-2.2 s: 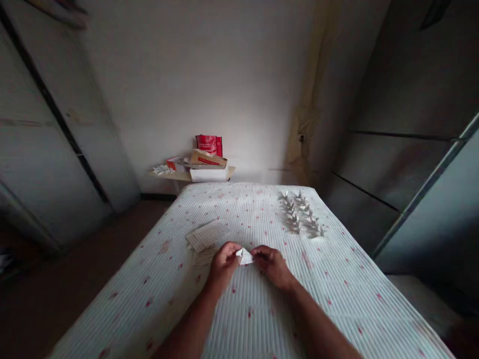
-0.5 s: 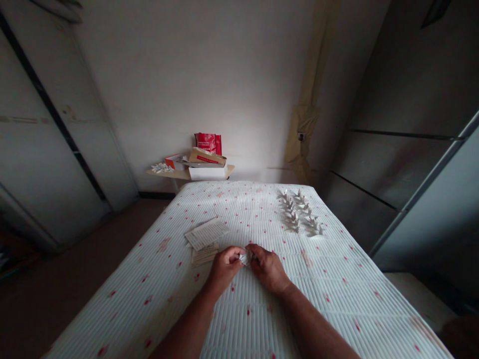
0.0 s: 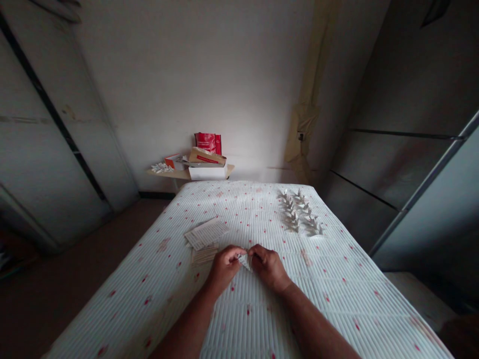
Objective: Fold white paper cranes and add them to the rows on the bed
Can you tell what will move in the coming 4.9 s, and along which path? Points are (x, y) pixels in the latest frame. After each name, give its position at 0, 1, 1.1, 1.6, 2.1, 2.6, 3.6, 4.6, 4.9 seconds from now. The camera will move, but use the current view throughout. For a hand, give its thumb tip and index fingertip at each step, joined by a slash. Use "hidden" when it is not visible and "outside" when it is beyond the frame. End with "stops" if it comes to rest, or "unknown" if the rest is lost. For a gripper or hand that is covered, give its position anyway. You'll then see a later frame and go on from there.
left hand: (238, 263)/(246, 255) (243, 261)/(246, 250) (243, 262)/(246, 248) (243, 262)/(245, 246) (240, 257)/(242, 247) (238, 258)/(241, 249) (241, 252)/(239, 254) stops
right hand: (257, 259)/(248, 258) (253, 253)/(254, 251) (252, 254)/(253, 253) (253, 252)/(254, 252) (250, 257)/(250, 256) (250, 256)/(250, 255) (248, 254)/(245, 254) (248, 256)/(245, 254) (246, 259)/(247, 257)

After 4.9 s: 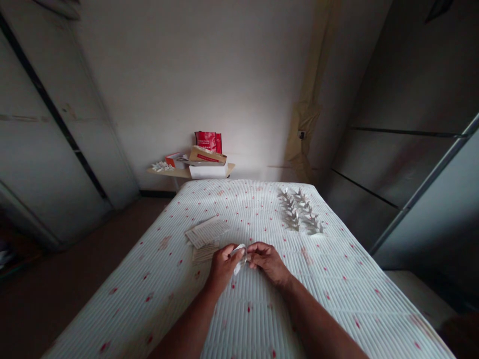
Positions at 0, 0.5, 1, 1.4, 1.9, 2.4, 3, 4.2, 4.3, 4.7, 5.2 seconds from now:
left hand: (244, 250)/(242, 259) (245, 256)/(245, 259) (246, 262)/(247, 262) (245, 263)/(247, 261) (247, 261)/(247, 261) (244, 255)/(244, 256) (247, 257)/(249, 248) (245, 251)/(246, 251) (245, 251)/(245, 253) (246, 253)/(244, 255) (246, 256)/(244, 258)

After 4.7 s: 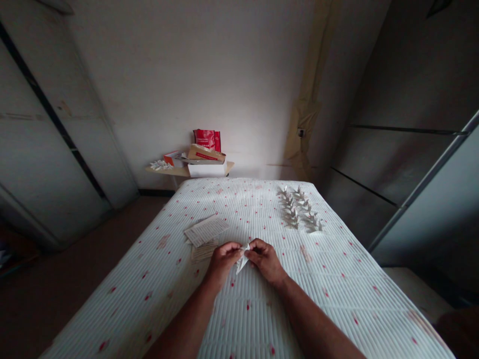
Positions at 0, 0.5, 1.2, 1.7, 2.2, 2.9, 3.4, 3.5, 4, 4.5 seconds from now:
partly folded white paper: (242, 259) (243, 261) (244, 262) (239, 251) (241, 249) (244, 262) (243, 257) stops
left hand: (245, 251)/(243, 253) (245, 254)/(243, 257) (246, 256)/(244, 258) (240, 248)/(238, 247) (240, 245)/(238, 244) (248, 256)/(248, 249) (245, 252)/(242, 238) (243, 251)/(240, 237) (243, 249)/(242, 241) (242, 250)/(239, 256)
right hand: (245, 252)/(248, 255) (249, 250)/(248, 254) (250, 248)/(247, 254) (250, 244)/(251, 253) (241, 249)/(245, 260) (248, 250)/(246, 252) (247, 252)/(250, 247) (248, 251)/(250, 248) (243, 252)/(248, 257) (241, 262)/(246, 264)

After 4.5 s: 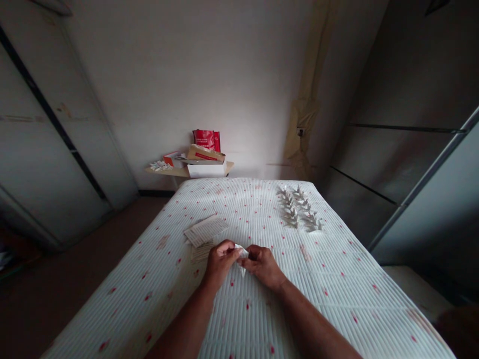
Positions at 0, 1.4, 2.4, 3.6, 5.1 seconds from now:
partly folded white paper: (242, 255) (240, 249) (242, 255) (242, 253) (237, 247)
right hand: (241, 262)/(246, 263) (246, 252)/(246, 256) (246, 252)/(248, 255) (247, 248)/(248, 256) (250, 252)/(241, 245)

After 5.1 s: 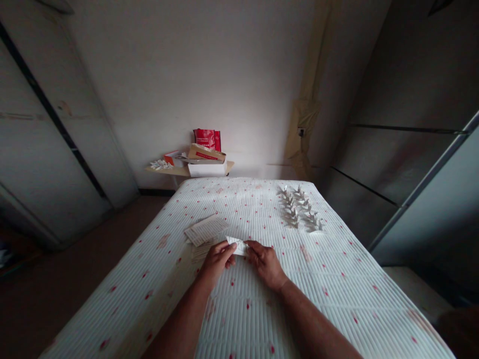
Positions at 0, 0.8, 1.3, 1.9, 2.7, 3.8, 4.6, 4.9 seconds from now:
left hand: (237, 245)/(238, 251) (235, 244)/(237, 246) (235, 243)/(236, 246) (231, 240)/(230, 243) (235, 244)/(237, 246) (236, 245)/(238, 246) (237, 248)/(237, 251) (240, 252)/(243, 248)
right hand: (250, 251)/(242, 245) (250, 255)/(245, 241) (241, 257)/(236, 258) (251, 254)/(242, 252) (247, 253)/(247, 254) (248, 253)/(246, 253) (248, 260)/(237, 259) (249, 255)/(240, 253)

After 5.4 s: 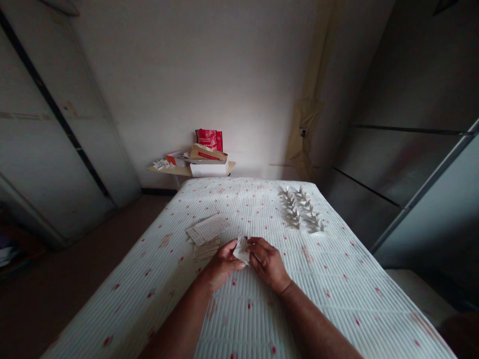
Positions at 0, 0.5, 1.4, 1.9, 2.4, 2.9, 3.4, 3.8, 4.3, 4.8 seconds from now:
left hand: (246, 266)/(250, 242) (243, 259)/(247, 240) (246, 255)/(251, 244) (245, 256)/(248, 241) (243, 252)/(246, 239) (243, 252)/(248, 240) (245, 249)/(243, 231) (245, 251)/(235, 227) (241, 256)/(246, 244) (244, 253)/(246, 245)

